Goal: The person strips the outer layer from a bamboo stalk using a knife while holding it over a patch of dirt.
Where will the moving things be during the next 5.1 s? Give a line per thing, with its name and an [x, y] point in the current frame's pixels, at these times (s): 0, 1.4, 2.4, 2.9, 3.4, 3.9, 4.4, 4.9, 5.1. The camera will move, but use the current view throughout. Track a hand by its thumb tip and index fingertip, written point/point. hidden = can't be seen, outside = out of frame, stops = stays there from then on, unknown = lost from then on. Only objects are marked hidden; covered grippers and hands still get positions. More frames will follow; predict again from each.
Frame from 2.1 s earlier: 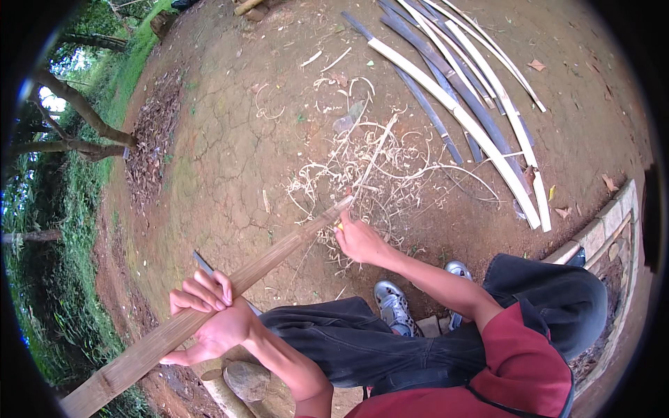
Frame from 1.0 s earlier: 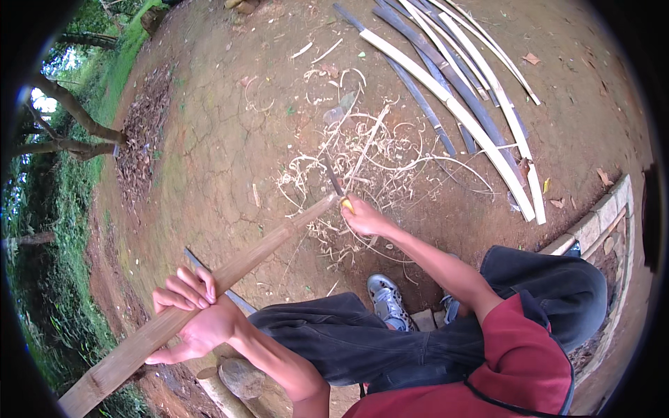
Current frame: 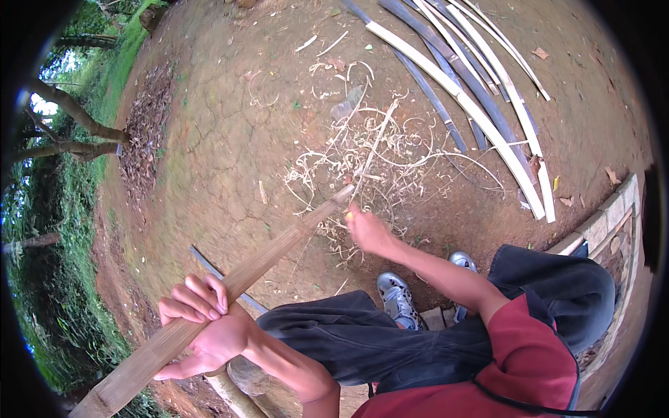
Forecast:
long tan bamboo slat: [234, 282] [228, 287] [227, 279] [228, 284] [227, 280] [222, 280] [220, 286] [220, 280] [223, 275]
yellow-handled knife: [346, 210] [350, 199] [351, 204] [342, 207] [342, 213] [340, 213] [346, 214] [344, 211] [355, 200]
left hand: [155, 380]/[195, 323] [154, 368]/[194, 315] [146, 363]/[185, 315] [149, 371]/[189, 319] [148, 366]/[186, 317] [148, 364]/[185, 314] [147, 368]/[186, 317] [145, 361]/[182, 315] [145, 358]/[186, 308]
right hand: [348, 218]/[353, 216] [358, 207]/[359, 202] [358, 213]/[361, 207] [348, 218]/[352, 213] [350, 223]/[355, 221] [347, 221]/[351, 214] [350, 222]/[354, 216] [350, 217]/[352, 214] [361, 207]/[365, 205]

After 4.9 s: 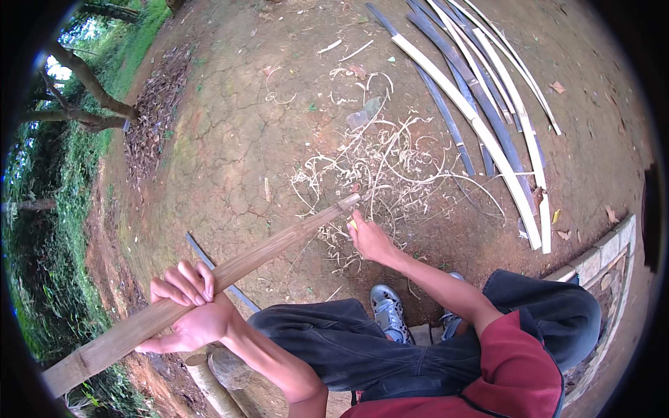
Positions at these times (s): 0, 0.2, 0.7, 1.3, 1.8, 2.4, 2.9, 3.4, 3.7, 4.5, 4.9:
yellow-handled knife: [349, 217] [361, 208] [352, 213] [347, 219] [344, 221] [347, 216] [352, 214] [351, 217] [350, 201] [360, 213] [346, 214]
left hand: [137, 351]/[181, 306] [138, 348]/[187, 301] [136, 351]/[183, 304] [139, 353]/[185, 306] [139, 349]/[181, 305] [138, 347]/[180, 302] [138, 352]/[180, 304] [140, 354]/[184, 305] [141, 352]/[184, 304] [142, 355]/[183, 308] [142, 365]/[178, 314]
right hand: [355, 224]/[357, 221] [366, 216]/[370, 214] [357, 223]/[361, 217] [351, 228]/[356, 221] [350, 227]/[356, 221] [352, 224]/[357, 220] [357, 224]/[363, 221] [354, 226]/[359, 222] [358, 213]/[362, 209] [365, 224]/[369, 222] [355, 220]/[356, 220]

